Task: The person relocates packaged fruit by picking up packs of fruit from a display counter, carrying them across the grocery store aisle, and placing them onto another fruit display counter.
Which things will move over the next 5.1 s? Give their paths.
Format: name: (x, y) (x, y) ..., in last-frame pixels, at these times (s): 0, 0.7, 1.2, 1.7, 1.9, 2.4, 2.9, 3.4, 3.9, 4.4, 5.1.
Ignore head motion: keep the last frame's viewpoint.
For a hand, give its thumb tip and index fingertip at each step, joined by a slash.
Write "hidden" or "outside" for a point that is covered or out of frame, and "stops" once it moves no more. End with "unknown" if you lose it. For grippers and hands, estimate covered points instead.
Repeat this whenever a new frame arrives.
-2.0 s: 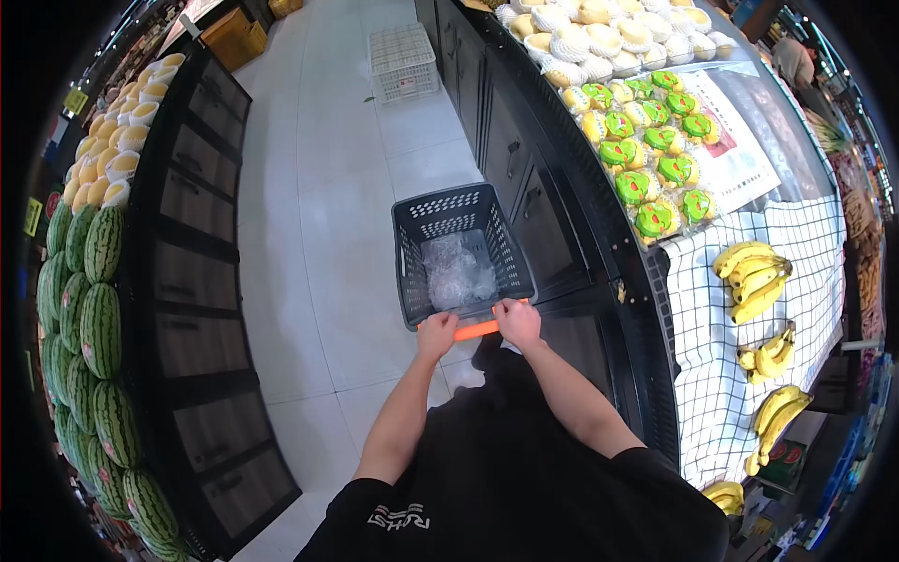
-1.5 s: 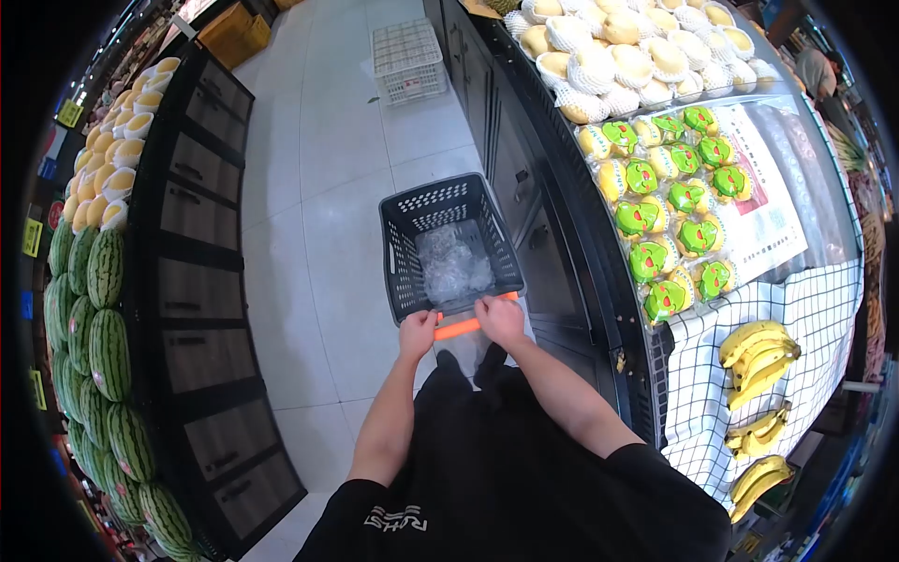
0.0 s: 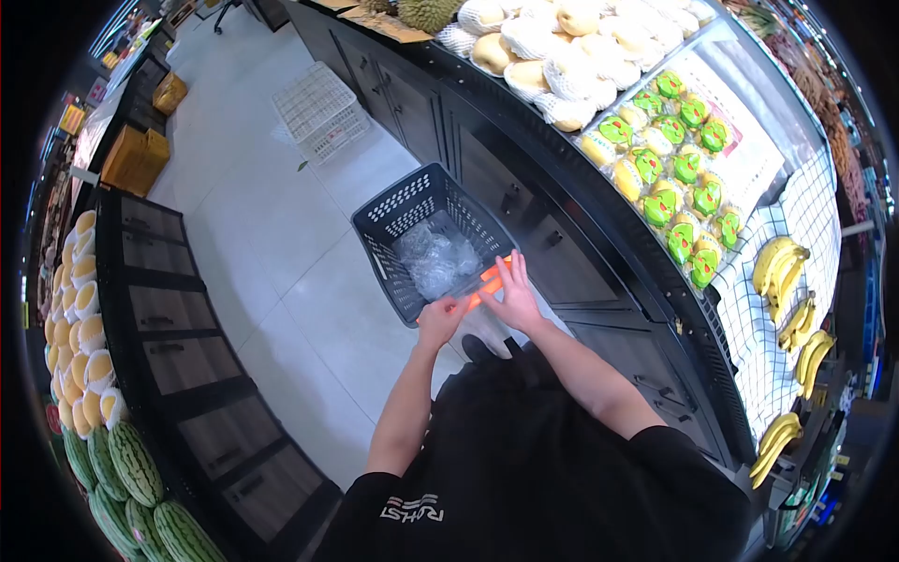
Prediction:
black shopping basket with orange handle: (433, 244) (438, 232) (438, 212) (440, 183) stops
FreshFruit pack of yellow fruit: (694, 108) (694, 108) (694, 108) (694, 108) (694, 108) (694, 108) (698, 112) (691, 114) (695, 113) (698, 139) (699, 156)
FreshFruit pack of yellow fruit: (715, 133) (715, 133) (715, 133) (715, 133) (715, 133) (715, 133) (716, 136) (716, 139) (720, 137) (742, 163) (738, 183)
left hand: (466, 300)/(457, 310) (483, 277)/(472, 276) (467, 241)/(457, 264) (557, 171)/(554, 171) (627, 134)/(626, 134) (708, 107)/(702, 90) (706, 115)/(707, 91) (706, 118)/(693, 89) (712, 118)/(695, 92) (722, 130)/(708, 120) (722, 145)/(713, 137)
right hand: (481, 294)/(500, 260) (483, 280)/(492, 246) (553, 239)/(542, 222) (627, 196)/(612, 176) (675, 158)/(666, 143) (727, 145)/(732, 152) (719, 131)/(721, 149) (717, 137)/(723, 141) (726, 136)/(729, 139) (749, 159)/(744, 148) (757, 182)/(743, 173)

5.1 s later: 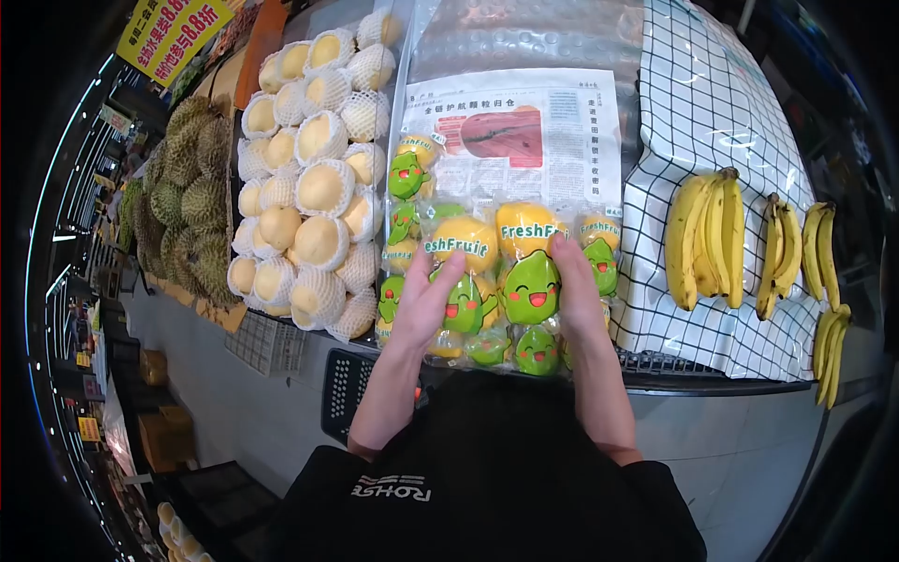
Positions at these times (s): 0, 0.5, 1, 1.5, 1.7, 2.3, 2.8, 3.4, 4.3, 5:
FreshFruit pack of yellow fruit: (462, 275) (471, 273) (471, 276) (471, 283) (470, 280) (471, 280) (447, 336) (428, 344) (418, 356) (413, 356)
FreshFruit pack of yellow fruit: (530, 266) (534, 259) (525, 262) (523, 267) (522, 266) (521, 271) (500, 325) (475, 355) (466, 367) (451, 372)
left hand: (459, 255)/(457, 233) (464, 245)/(463, 230) (472, 249)/(468, 239) (465, 257)/(465, 248) (461, 252)/(463, 247) (460, 256)/(461, 247) (433, 335)/(437, 293) (413, 344)/(413, 305) (399, 350)/(406, 315) (394, 350)/(403, 320)
right hand: (555, 235)/(534, 230) (548, 236)/(544, 229) (539, 240)/(529, 234) (530, 249)/(536, 235) (529, 251)/(533, 233) (522, 263)/(535, 235) (497, 319)/(509, 284) (475, 345)/(486, 314) (465, 354)/(473, 326) (445, 374)/(460, 342)

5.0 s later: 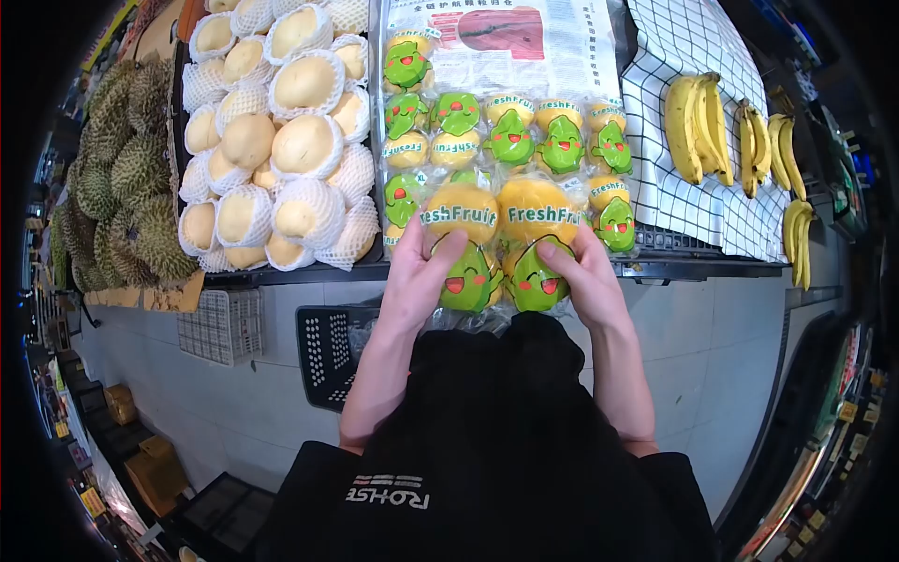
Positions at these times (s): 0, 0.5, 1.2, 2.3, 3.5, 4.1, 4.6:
FreshFruit pack of yellow fruit: (462, 249) (451, 252) (457, 254) (486, 288) (695, 370) (774, 337) (808, 305)
FreshFruit pack of yellow fruit: (538, 243) (530, 246) (534, 258) (553, 299) (719, 381) (778, 352) (812, 322)
left hand: (462, 232)/(457, 199) (448, 237)/(447, 207) (465, 257)/(448, 199) (493, 296)/(484, 241) (704, 367)/(699, 338) (777, 348)/(775, 306) (811, 316)/(807, 292)
right hand: (543, 241)/(534, 211) (557, 223)/(534, 211) (551, 246)/(547, 211) (579, 282)/(559, 266) (731, 372)/(723, 359) (789, 354)/(782, 337) (820, 324)/(810, 311)

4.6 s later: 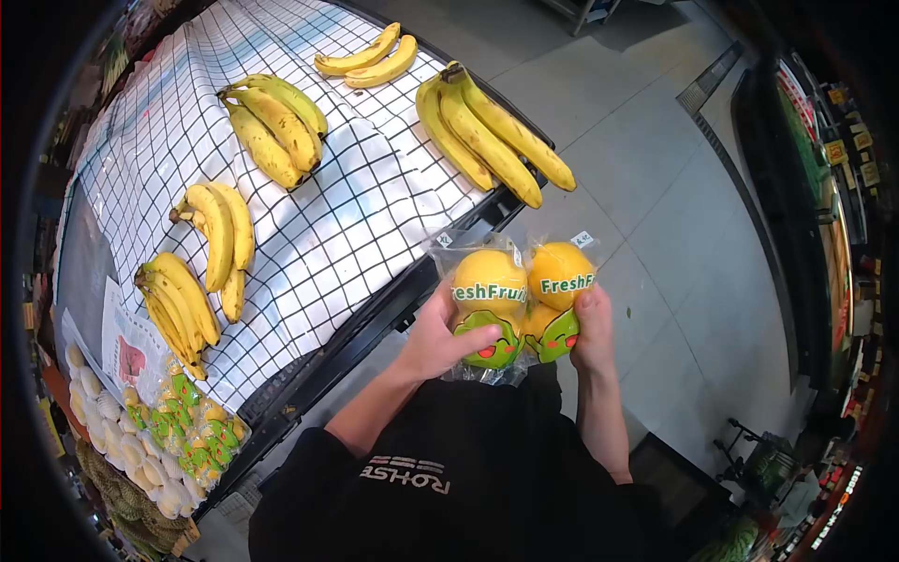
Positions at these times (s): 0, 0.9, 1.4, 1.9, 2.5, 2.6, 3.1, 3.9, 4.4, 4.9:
FreshFruit pack of yellow fruit: (489, 306) (677, 139) (631, 78) outside outside outside outside outside outside outside
FreshFruit pack of yellow fruit: (558, 299) (698, 139) (657, 77) outside outside outside outside outside outside outside
left hand: (499, 331)/(487, 265) (688, 138)/(661, 121) (630, 68)/(616, 68) outside outside outside outside outside outside outside
right hand: (582, 292)/(557, 265) (710, 130)/(686, 122) (660, 66)/(645, 67) outside outside outside outside outside outside outside

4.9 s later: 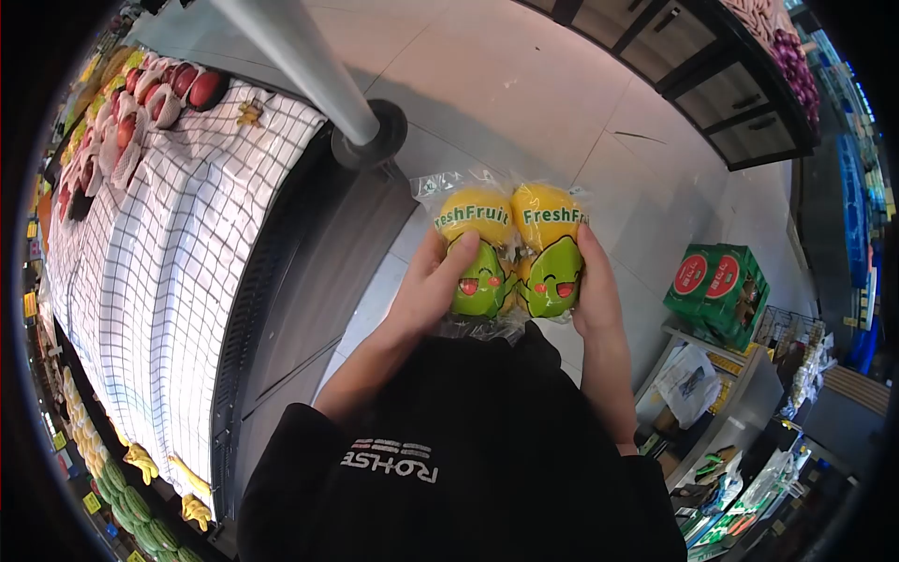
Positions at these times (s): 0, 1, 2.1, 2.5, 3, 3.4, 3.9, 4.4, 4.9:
FreshFruit pack of yellow fruit: (475, 253) (459, 4) outside outside (184, 5) (146, 30) (119, 58) (94, 84) (80, 110)
FreshFruit pack of yellow fruit: (548, 250) (498, 7) outside outside outside (156, 21) (123, 55) (92, 91) (74, 123)
left hand: (473, 235)/(482, 222) outside/(448, 6) outside outside/(214, 5) (182, 7)/(178, 17) (146, 30)/(143, 38) (121, 56)/(116, 68) (92, 85)/(90, 94) unknown
right hand: (580, 225)/(550, 216) outside outside outside outside/(189, 1) (156, 16)/(152, 23) (124, 49)/(120, 58) (92, 86)/(88, 94) unknown

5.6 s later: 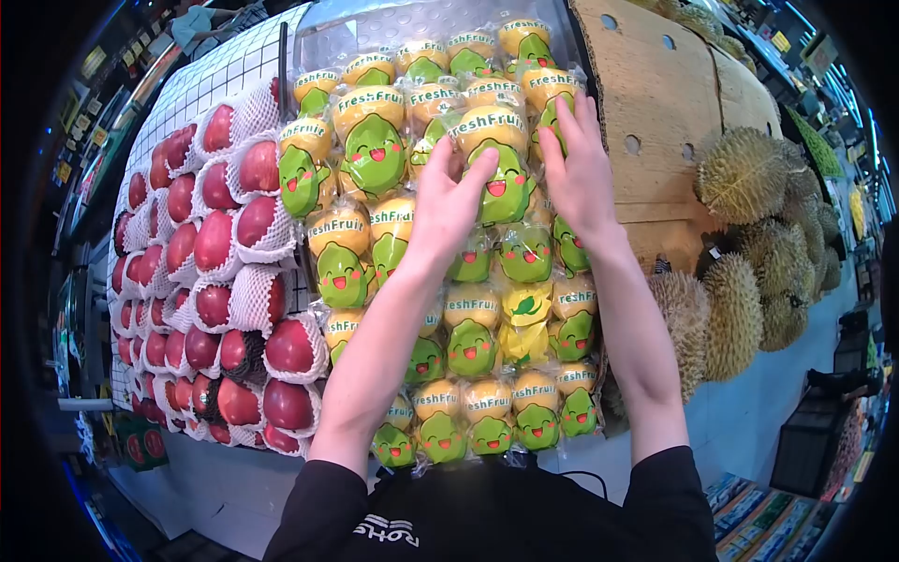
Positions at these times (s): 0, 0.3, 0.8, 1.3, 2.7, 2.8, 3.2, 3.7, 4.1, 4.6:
FreshFruit pack of yellow fruit: (496, 163) (502, 154) (532, 21) (545, 30) (547, 38) stops
left hand: (498, 153)/(484, 135) (506, 148)/(473, 128) (542, 15)/(519, 16) (550, 27)/(527, 29) (484, 42)/(468, 11) (430, 88)/(413, 47) (405, 432)/(398, 407) (424, 468)/(427, 449) (388, 490)/(384, 478) (410, 539)/(398, 516)
right hand: (551, 132)/(568, 99) (509, 216)/(539, 160) (543, 53)/(568, 24) (553, 61)/(565, 28) (535, 106)/(564, 67) (525, 142)/(557, 96) (460, 368)/(477, 320) (437, 429)/(449, 402) (436, 433)/(447, 404) (395, 490)/(387, 475)

